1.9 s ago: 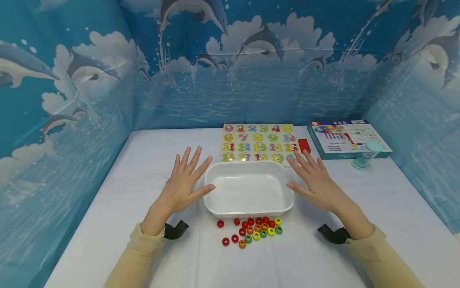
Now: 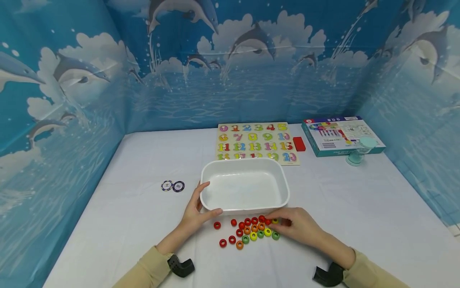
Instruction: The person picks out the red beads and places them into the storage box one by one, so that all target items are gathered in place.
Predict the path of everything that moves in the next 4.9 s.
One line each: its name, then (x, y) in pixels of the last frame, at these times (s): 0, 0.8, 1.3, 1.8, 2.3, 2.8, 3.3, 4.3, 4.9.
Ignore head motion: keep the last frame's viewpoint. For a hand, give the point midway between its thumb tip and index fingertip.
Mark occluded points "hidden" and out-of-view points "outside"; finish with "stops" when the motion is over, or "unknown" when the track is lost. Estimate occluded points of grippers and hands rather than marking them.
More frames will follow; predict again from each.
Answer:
red bead: (268, 222) (237, 177) (216, 171) (213, 184) stops
left hand: (222, 195) (219, 194) (216, 192) (215, 192) stops
right hand: (275, 224) (245, 180) (221, 170) (219, 184) (223, 172) (262, 196) (273, 221) (270, 222) (272, 214)

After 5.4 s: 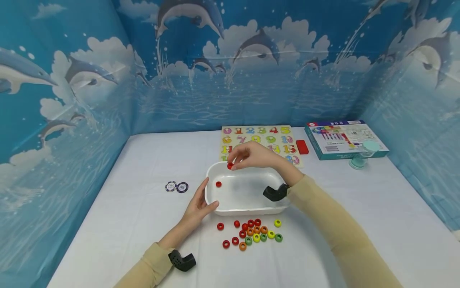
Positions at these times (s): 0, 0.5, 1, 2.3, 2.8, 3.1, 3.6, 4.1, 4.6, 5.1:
red bead: (230, 166) (224, 181) (223, 183) (228, 181) stops
red bead: (257, 222) (257, 222) (257, 222) (257, 222) (258, 222) (257, 222) (260, 224) (261, 225) (251, 184) (231, 174)
right hand: (238, 166) (230, 181) (230, 183) (268, 226) (265, 221) (264, 224) (265, 225) (266, 226) (258, 187) (238, 172)

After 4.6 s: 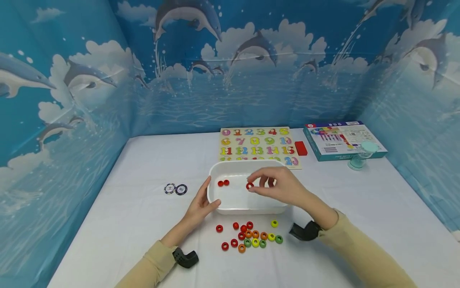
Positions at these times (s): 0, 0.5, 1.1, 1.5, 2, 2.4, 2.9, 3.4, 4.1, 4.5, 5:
red bead: (249, 186) (230, 175) (231, 182) stops
red bead: (249, 225) (249, 225) (249, 225) (249, 225) (249, 225) (249, 225) (249, 225) (255, 219) (236, 168) (238, 179) (239, 181)
right hand: (256, 188) (237, 174) (236, 181) (237, 174) (263, 214) (258, 225) (256, 225) (261, 220) (244, 169) (245, 180) (245, 177)

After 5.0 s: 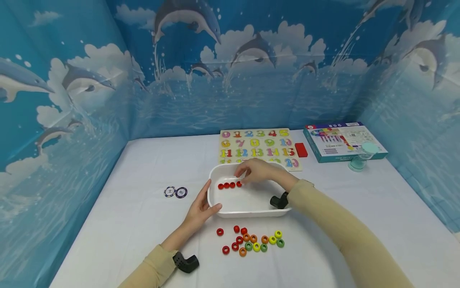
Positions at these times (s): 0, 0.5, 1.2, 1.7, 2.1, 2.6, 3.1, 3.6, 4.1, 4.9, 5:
red bead: (244, 231) (244, 231) (244, 231) (243, 231) (243, 231) (244, 183) (243, 170) (244, 181) stops
right hand: (246, 179) (257, 205) (248, 231) (249, 231) (248, 231) (251, 184) (248, 170) (249, 181) (248, 175) (239, 233) (239, 232)

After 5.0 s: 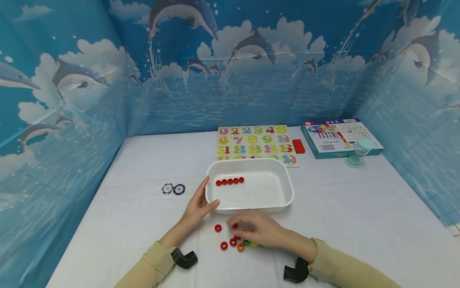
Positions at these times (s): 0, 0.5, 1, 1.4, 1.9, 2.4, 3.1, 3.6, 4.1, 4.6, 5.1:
red bead: (235, 226) (235, 226) (233, 227) (230, 181) (218, 183) (218, 187) stops
red bead: (224, 246) (224, 246) (224, 246) (224, 246) (224, 246) (224, 246) (224, 246) (224, 246) (224, 246) (224, 247) (227, 216)
right hand: (238, 230) (239, 228) (241, 232) (236, 183) (226, 181) (225, 188) (224, 187) (231, 206) (231, 248) (231, 248) (234, 220)

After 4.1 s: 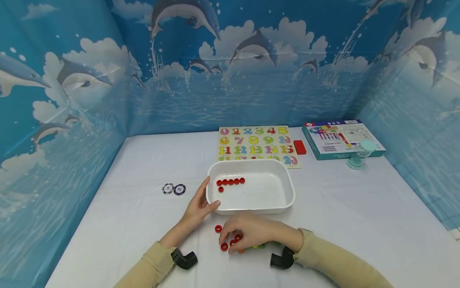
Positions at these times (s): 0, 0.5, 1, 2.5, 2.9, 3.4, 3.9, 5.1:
red bead: (224, 246) (224, 247) (228, 217) (226, 188) stops
red bead: (218, 229) (218, 229) (218, 229) (218, 229) (218, 229) (218, 229) (221, 232) (231, 181)
right hand: (231, 248) (231, 249) (235, 220) (232, 179) (234, 218) (223, 235) (225, 236) (238, 181)

